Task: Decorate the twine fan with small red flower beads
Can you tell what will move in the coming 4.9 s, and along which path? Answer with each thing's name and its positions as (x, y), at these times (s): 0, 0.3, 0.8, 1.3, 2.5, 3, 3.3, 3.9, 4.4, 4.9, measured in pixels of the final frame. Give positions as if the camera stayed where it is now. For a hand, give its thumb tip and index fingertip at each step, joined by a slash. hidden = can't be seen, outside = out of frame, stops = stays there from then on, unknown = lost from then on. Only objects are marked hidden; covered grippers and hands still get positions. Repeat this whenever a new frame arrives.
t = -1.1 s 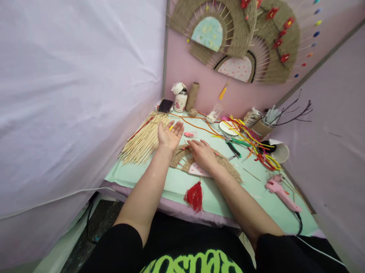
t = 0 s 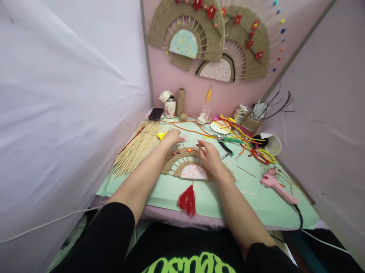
small clear bag of red beads: (181, 140) (186, 135) (188, 143) (193, 145) (193, 146) (193, 147) (194, 146) hidden hidden (173, 142)
left hand: (184, 142)/(180, 136) (188, 139)/(187, 136) (188, 145)/(190, 143) (191, 148)/(192, 147) (193, 147)/(191, 147) (193, 147)/(192, 148) (192, 146)/(192, 148) (178, 140)/(178, 137) (189, 140)/(188, 139) (193, 148)/(193, 141)
right hand: (201, 148)/(196, 140) (205, 144)/(200, 140) (200, 149)/(191, 145) (200, 147)/(195, 146) (197, 148)/(196, 149) (195, 148)/(193, 148) (196, 148)/(196, 150) (201, 144)/(199, 141) (197, 149)/(191, 144) (194, 149)/(190, 146)

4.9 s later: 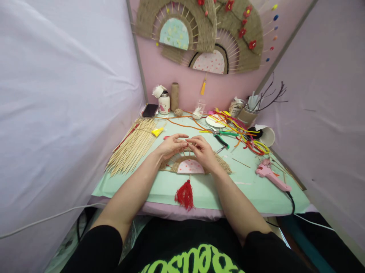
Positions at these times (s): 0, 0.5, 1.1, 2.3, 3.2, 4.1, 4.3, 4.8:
left hand: (188, 143)/(188, 136) (188, 140)/(185, 137) (182, 133)/(182, 133) (164, 130)/(164, 123) (155, 122)/(170, 122) (154, 122)/(171, 122) (156, 122)/(173, 122) (156, 122)/(173, 124)
right hand: (189, 144)/(185, 142) (188, 144)/(187, 142) (193, 142)/(189, 141) (189, 139)/(186, 139) (173, 148)/(171, 132) (177, 146)/(171, 131) (176, 148)/(168, 134) (178, 143)/(173, 132)

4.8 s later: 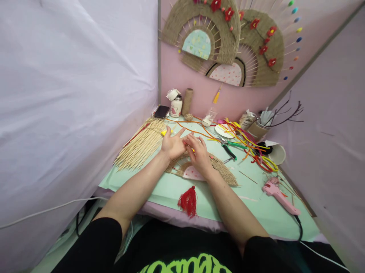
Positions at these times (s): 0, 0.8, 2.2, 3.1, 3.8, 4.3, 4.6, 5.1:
small clear bag of red beads: (178, 141) (178, 141) (178, 141) (178, 141) (178, 141) (178, 141) (180, 140) (187, 136)
left hand: (169, 124)/(186, 127) (155, 122)/(165, 123) (156, 122)/(166, 123) (157, 122)/(166, 123) (165, 123)/(170, 125) (178, 141)/(181, 138) (180, 139)/(181, 136) (187, 139)/(188, 133)
right hand: (189, 147)/(185, 135) (189, 148)/(187, 141) (187, 151)/(183, 146) (190, 154)/(183, 150) (191, 154)/(184, 150) (192, 151)/(185, 148) (195, 148)/(189, 143) (200, 141)/(197, 137)

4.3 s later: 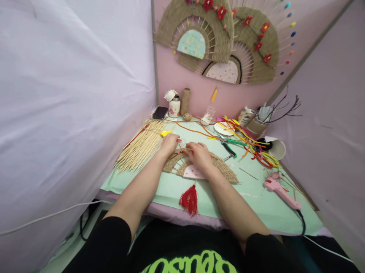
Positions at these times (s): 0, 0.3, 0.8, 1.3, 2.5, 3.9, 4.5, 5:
small clear bag of red beads: (179, 140) (179, 140) (186, 136) (188, 139) (191, 142) stops
left hand: (177, 141)/(180, 138) (179, 139)/(180, 136) (186, 139)/(187, 132) (187, 141)/(190, 135) (192, 143)/(191, 142) stops
right hand: (192, 151)/(185, 147) (194, 147)/(188, 142) (198, 140)/(195, 136) (196, 141)/(193, 143) (195, 142)/(193, 142) (192, 143)/(191, 141) stops

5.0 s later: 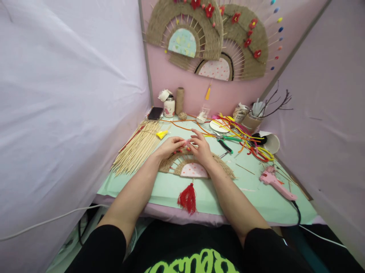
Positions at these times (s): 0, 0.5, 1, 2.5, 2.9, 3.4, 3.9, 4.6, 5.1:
small clear bag of red beads: (187, 143) (186, 144) (181, 140) hidden (173, 138) (173, 128) (178, 133) (181, 135) (181, 136)
left hand: (188, 142)/(187, 144) (189, 144)/(187, 148) (182, 138)/(182, 140) (184, 136)/(183, 140) (168, 138)/(171, 129) (169, 129)/(172, 133) (180, 132)/(178, 136) (184, 135)/(179, 138) (183, 136)/(182, 138)
right hand: (188, 143)/(186, 143) (187, 145)/(186, 146) (194, 140)/(193, 140) (188, 144)/(187, 135) (184, 136)/(183, 133) (179, 130)/(181, 131) (187, 140)/(182, 138) (192, 138)/(185, 133) (186, 138)/(184, 136)

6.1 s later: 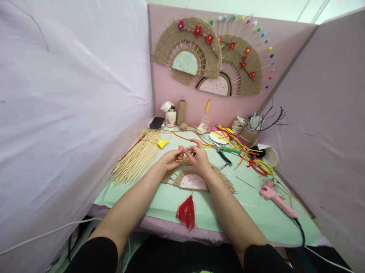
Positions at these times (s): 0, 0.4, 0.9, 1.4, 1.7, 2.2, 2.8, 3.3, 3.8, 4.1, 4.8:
small clear bag of red beads: (182, 149) (182, 149) (174, 145) hidden hidden hidden hidden hidden (182, 153) (182, 153) hidden
left hand: (185, 147)/(184, 150) (187, 148)/(184, 152) (179, 145)/(175, 147) (173, 139)/(182, 142) (181, 140)/(187, 141) (185, 147)/(186, 145) (185, 147)/(184, 147) (185, 151)/(186, 150) (177, 142)/(179, 145) (183, 149)/(181, 147) (182, 138)/(187, 141)
right hand: (186, 151)/(186, 152) (185, 151)/(186, 153) (191, 147)/(193, 147) (183, 152)/(181, 150) (186, 150)/(184, 152) (186, 150)/(185, 147) (185, 150)/(185, 144) (186, 151)/(184, 151) (191, 146)/(188, 149) (191, 146)/(193, 149) (190, 148)/(187, 146)

